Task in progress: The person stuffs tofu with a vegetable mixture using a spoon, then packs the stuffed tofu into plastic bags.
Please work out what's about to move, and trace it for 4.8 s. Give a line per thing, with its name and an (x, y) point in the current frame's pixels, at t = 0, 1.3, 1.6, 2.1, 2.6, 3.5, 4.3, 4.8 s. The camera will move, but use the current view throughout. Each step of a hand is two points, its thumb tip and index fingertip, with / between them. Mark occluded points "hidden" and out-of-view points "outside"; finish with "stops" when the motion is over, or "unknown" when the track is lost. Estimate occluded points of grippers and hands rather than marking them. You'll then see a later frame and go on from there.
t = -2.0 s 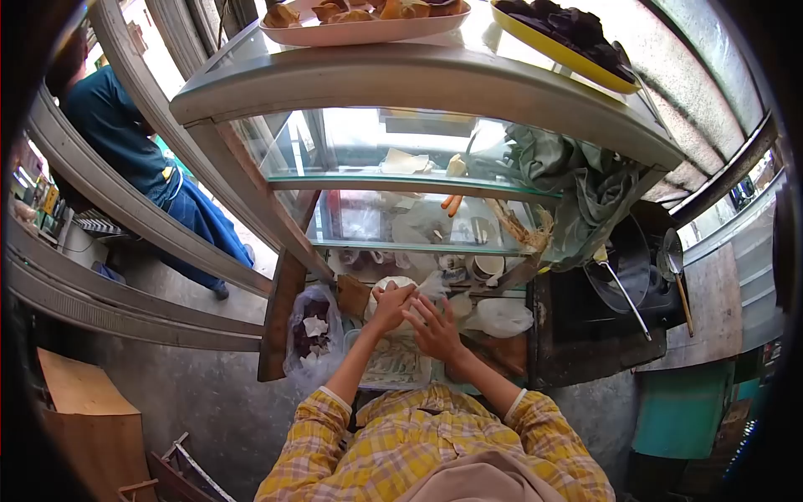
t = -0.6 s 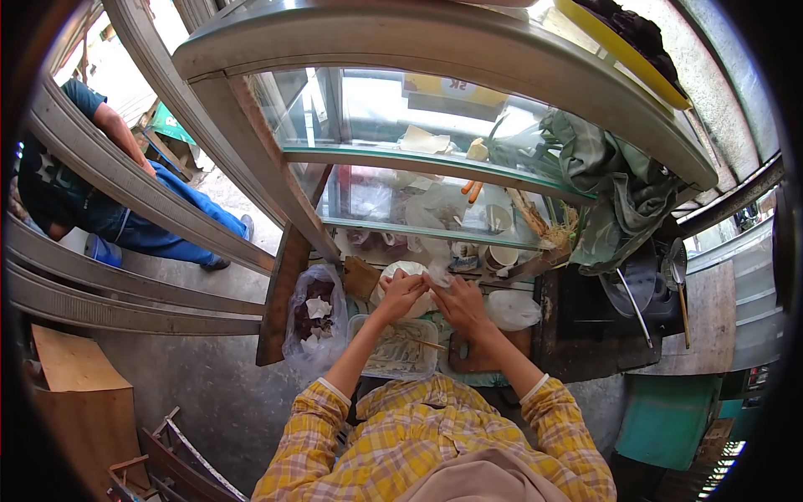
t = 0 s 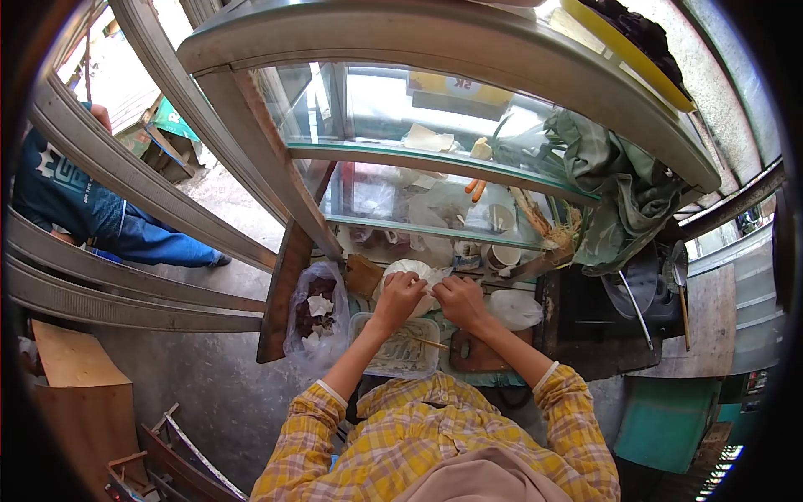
left hand: (424, 295)/(425, 284) (423, 292)/(423, 284) (419, 285)/(418, 274) (416, 286)/(411, 279) (414, 282)/(410, 273) (417, 276)/(417, 272) (412, 299)/(415, 279) (419, 288)/(419, 288)
right hand: (434, 295)/(438, 294) (429, 285)/(430, 289) (421, 270)/(429, 278) (410, 270)/(415, 274) (412, 269)/(414, 266) (422, 280)/(410, 259) (416, 284)/(427, 292) (423, 298)/(413, 273)

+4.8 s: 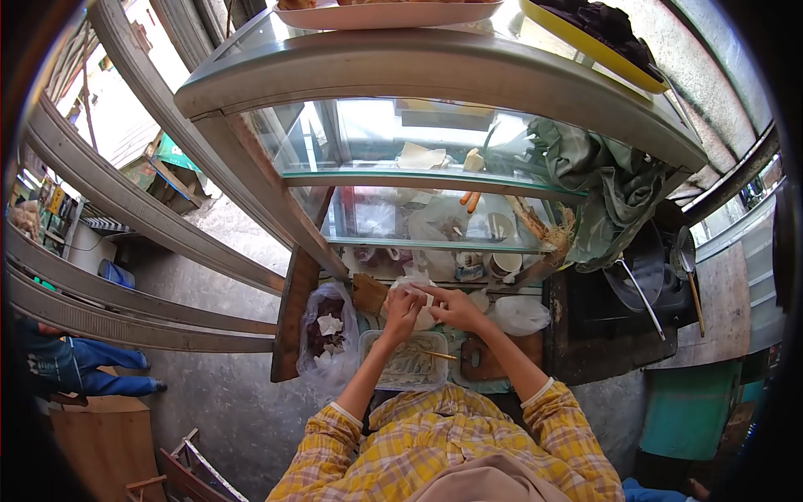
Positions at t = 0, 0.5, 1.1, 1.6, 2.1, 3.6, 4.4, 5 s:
white filled plastic bag: (413, 299) (413, 298) (410, 300) (412, 296) (395, 304) (413, 303) (435, 303) (435, 303)
clear rectangular container of filling: (406, 360) (406, 360) (406, 360) (406, 360) (406, 360) (535, 372) (584, 352) (581, 359)
left hand: (423, 301)/(423, 301) (427, 311)/(424, 300) (419, 320)/(402, 294) (421, 303)/(412, 285) (396, 299)/(391, 296) (409, 295)/(405, 291) (570, 341)/(567, 327) (548, 347)/(542, 343)
right hand: (426, 310)/(415, 286) (435, 310)/(440, 305) (419, 293)/(414, 302) (415, 297)/(405, 311) (445, 308)/(441, 291) (566, 364)/(567, 357) (602, 357)/(603, 350) (597, 377)/(607, 364)

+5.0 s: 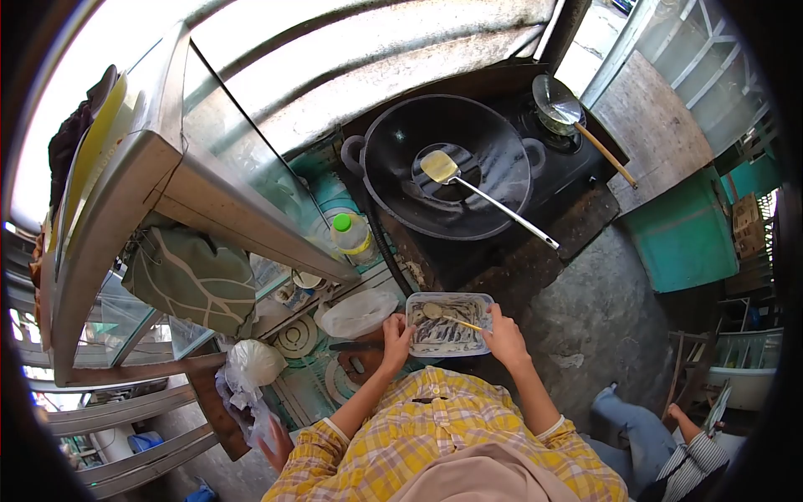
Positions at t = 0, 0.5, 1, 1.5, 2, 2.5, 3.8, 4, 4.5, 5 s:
clear rectangular container of filling: (449, 324) (463, 323) (453, 325) (424, 342) (350, 383) (307, 404) (293, 397) stops
small gold spoon: (457, 320) (451, 320) (440, 353) (416, 365) (355, 395) (316, 418) (320, 398) stops
flat brown packet: (269, 356) (269, 356) (269, 356) (269, 356) (269, 356) (269, 356) (238, 366) (233, 367) (224, 370) (223, 370)
left hand: (411, 325)/(404, 323) (430, 339)/(416, 311) (412, 338)/(402, 304) (383, 351)/(375, 311) (323, 399)/(305, 365) (288, 418)/(277, 397) (246, 418)/(243, 413) (254, 418)/(251, 414) stops
right hand: (484, 331)/(491, 310) (463, 328)/(460, 327) (451, 363)/(450, 358) (429, 379)/(427, 372) (357, 405)/(360, 403) (316, 428)/(318, 419) (228, 360)/(228, 359) (226, 362)/(226, 360) (220, 366)/(219, 362) (223, 369)/(216, 355)

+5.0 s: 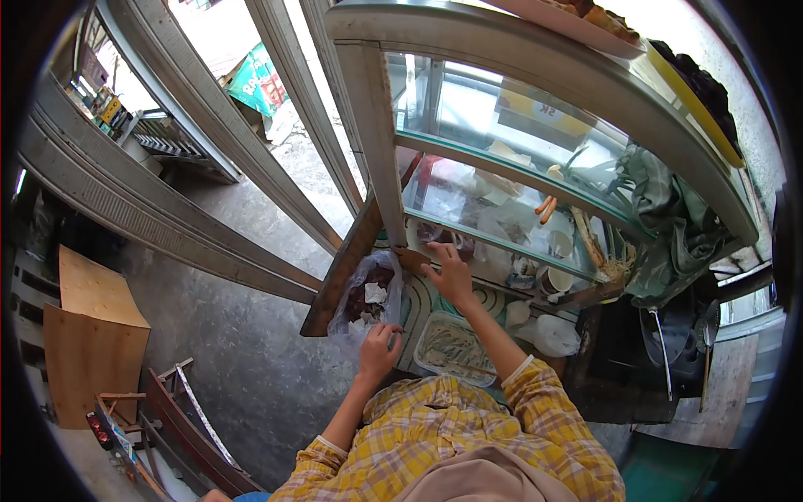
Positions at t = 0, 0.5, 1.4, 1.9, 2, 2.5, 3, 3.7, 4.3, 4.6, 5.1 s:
flat brown packet: (413, 262) (413, 262) (415, 265) (436, 278) (434, 269) (414, 264) stops
left hand: (399, 335)/(398, 331) (417, 358)/(409, 337) (422, 261)/(410, 255) (421, 271)/(433, 263) (421, 266)/(426, 264) (399, 257)/(400, 258) (395, 255)/(394, 255) (401, 254)/(402, 247) (401, 271)/(398, 260) (406, 334)/(399, 327) (416, 357)/(407, 348)
right hand: (426, 265)/(432, 247) (493, 375)/(503, 356) (485, 384)/(492, 369) (483, 386)/(489, 371) (484, 386)/(489, 372) (483, 388)/(489, 374) (485, 385)/(491, 372) (486, 385)/(491, 373) (484, 374)/(486, 366) (476, 361)/(477, 356) (475, 356)/(470, 351)

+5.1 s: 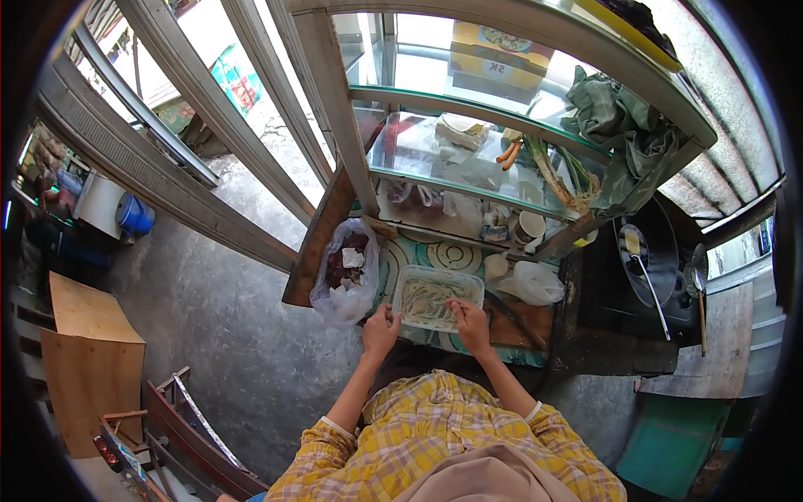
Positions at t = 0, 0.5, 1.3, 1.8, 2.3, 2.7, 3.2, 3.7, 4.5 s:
small gold spoon: (439, 302) (427, 307) (427, 319) (436, 317) (451, 310) (456, 317) (436, 312) (439, 299) (427, 315)
left hand: (398, 314)/(388, 307) (403, 317)/(393, 310) (406, 318)/(392, 295) (432, 329)/(401, 285) stops
right hand: (454, 305)/(450, 301) (438, 316)/(436, 310) (443, 327)/(439, 323) (455, 317)/(451, 314) (473, 311)/(473, 309) (475, 316)/(472, 318) (448, 308)/(447, 311) (453, 296)/(446, 297) (441, 311)/(438, 309)

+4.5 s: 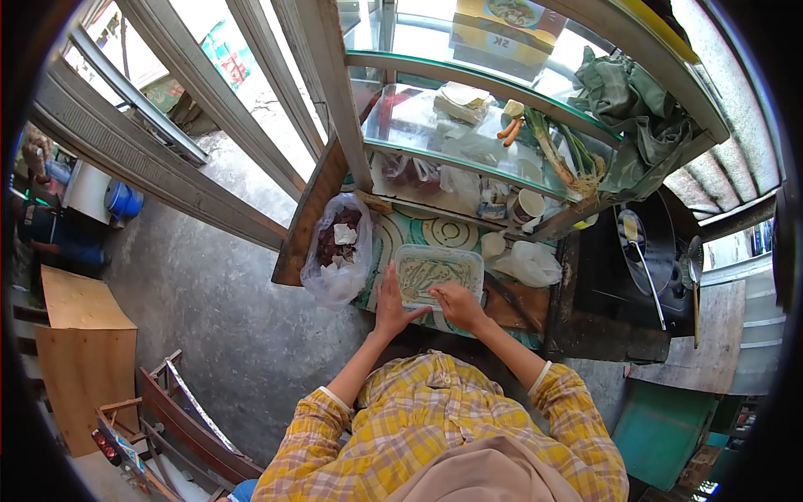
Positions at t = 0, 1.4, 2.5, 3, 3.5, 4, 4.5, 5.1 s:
clear rectangular container of filling: (438, 277) (440, 281) (453, 235) (457, 238) (463, 234) (469, 244) (474, 246) (479, 243)
small gold spoon: (423, 295) (455, 302) (476, 230) (477, 219) (459, 233) (486, 249) (500, 245) (483, 262)
left hand: (430, 310)/(394, 265) (429, 251)/(430, 249) (431, 240)/(420, 231) (439, 235)/(425, 219) (445, 237)/(425, 210) (446, 246)/(429, 218) (454, 249)/(435, 220) (457, 248)/(439, 216)
right hand: (437, 292)/(434, 289) (474, 318)/(472, 310) (489, 254)/(485, 242) (493, 239)/(492, 230) (486, 261)/(484, 253) (502, 267)/(499, 251) (514, 257)/(512, 247) (505, 280)/(501, 265)

